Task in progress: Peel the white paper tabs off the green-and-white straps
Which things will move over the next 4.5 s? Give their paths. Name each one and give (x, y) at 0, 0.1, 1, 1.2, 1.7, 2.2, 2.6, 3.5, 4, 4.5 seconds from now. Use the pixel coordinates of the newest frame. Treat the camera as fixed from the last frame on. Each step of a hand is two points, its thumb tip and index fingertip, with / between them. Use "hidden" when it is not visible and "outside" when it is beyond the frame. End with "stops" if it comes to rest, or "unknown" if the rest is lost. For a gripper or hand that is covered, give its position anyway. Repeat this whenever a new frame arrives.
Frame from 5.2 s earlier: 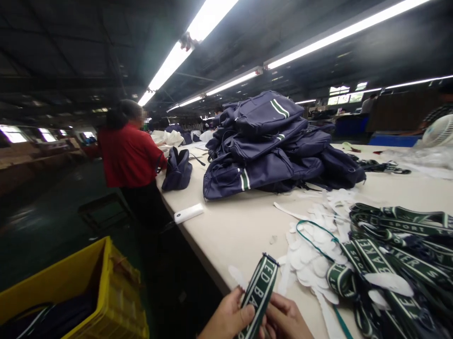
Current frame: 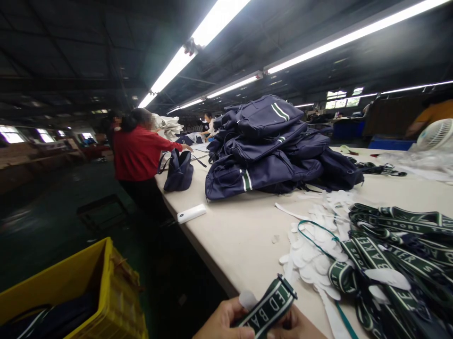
green-and-white lettered strap: (263, 315) (260, 308) (267, 309) (263, 304) (264, 301) (257, 300) (256, 299) (258, 295) stops
white paper tab: (248, 299) (245, 296) (259, 293) (258, 288) (259, 282) (250, 276) (250, 277) (253, 277) (252, 273) (252, 273)
left hand: (256, 337)/(260, 301) (254, 326)/(257, 296) (275, 310)/(273, 296) (268, 301)/(268, 297) (257, 283)/(263, 294) (251, 275)/(254, 280) (249, 273)/(252, 282) (247, 273)/(252, 282) (246, 271)/(250, 279) (246, 268)/(250, 275)

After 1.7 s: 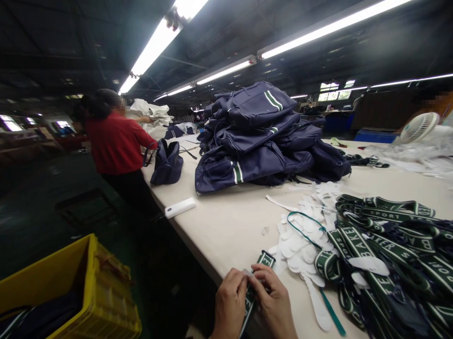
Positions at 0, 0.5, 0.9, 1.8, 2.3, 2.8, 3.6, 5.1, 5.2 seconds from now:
green-and-white lettered strap: (251, 294) (245, 292) (244, 291) (246, 287) (245, 286) (245, 287) (245, 286) (249, 298) (248, 298)
white paper tab: (247, 275) (238, 270) (239, 270) (241, 270) (240, 266) (241, 266) hidden (242, 270) (243, 272)
left hand: (245, 276)/(251, 286) (240, 269)/(242, 273) (238, 266)/(240, 275) (236, 266)/(240, 275) (235, 264)/(238, 272) (235, 261)/(239, 268) (234, 266)/(239, 273) (237, 267)/(242, 273) (238, 267)/(243, 273)
right hand: (251, 276)/(250, 284) (242, 270)/(243, 277) (241, 268)/(244, 276) (247, 268)/(248, 270) (244, 268)/(241, 271) (242, 265)/(242, 272) (243, 268)/(239, 273) (245, 267)/(239, 274) (247, 267)/(242, 272)

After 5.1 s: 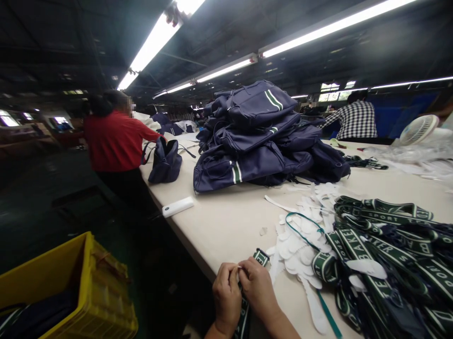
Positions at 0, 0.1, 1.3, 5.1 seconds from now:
green-and-white lettered strap: (246, 299) (245, 300) (255, 308) hidden
white paper tab: (239, 271) (240, 273) (252, 289) hidden
left hand: (234, 268)/(239, 274) (236, 269)/(240, 274) (247, 276)/(249, 288) unknown
right hand: (243, 268)/(236, 275) (244, 268)/(239, 273) (252, 275)/(253, 294) unknown

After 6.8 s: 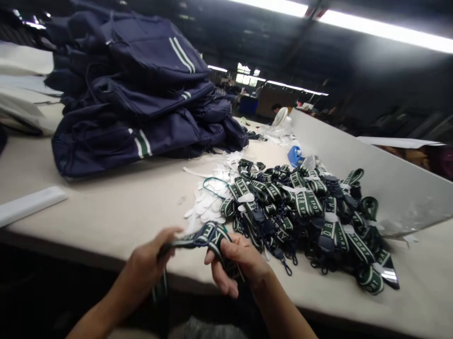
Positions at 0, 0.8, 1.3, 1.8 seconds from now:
green-and-white lettered strap: (198, 240) (146, 245) (142, 248) (187, 240)
left hand: (180, 249)/(180, 233) (133, 208)/(153, 223) (134, 207)/(149, 196) unknown
right hand: (221, 239)/(204, 260) (182, 254)/(170, 252) (174, 249)/(166, 249) (183, 196)/(178, 175)

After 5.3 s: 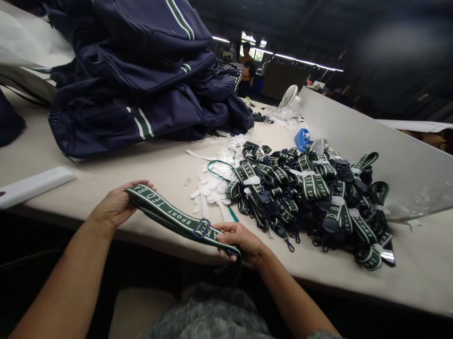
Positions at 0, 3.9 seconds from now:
left hand: (146, 185)/(147, 184) (182, 233)/(187, 231)
right hand: (218, 238)/(206, 232) (196, 229)/(196, 216)

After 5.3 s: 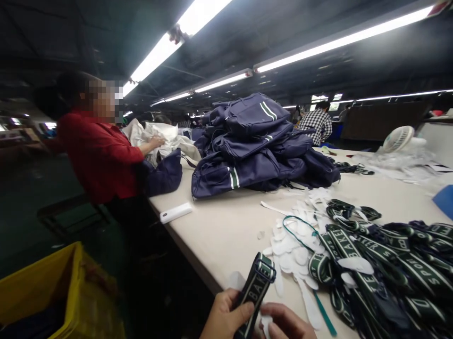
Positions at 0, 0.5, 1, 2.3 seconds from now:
green-and-white lettered strap: (253, 294) (260, 305) (270, 316) (272, 309)
white paper tab: (244, 292) (269, 320) (260, 304) (265, 288)
left hand: (256, 302)/(254, 305) (267, 303)/(263, 306) (267, 310)/(270, 314) (262, 280)/(262, 286)

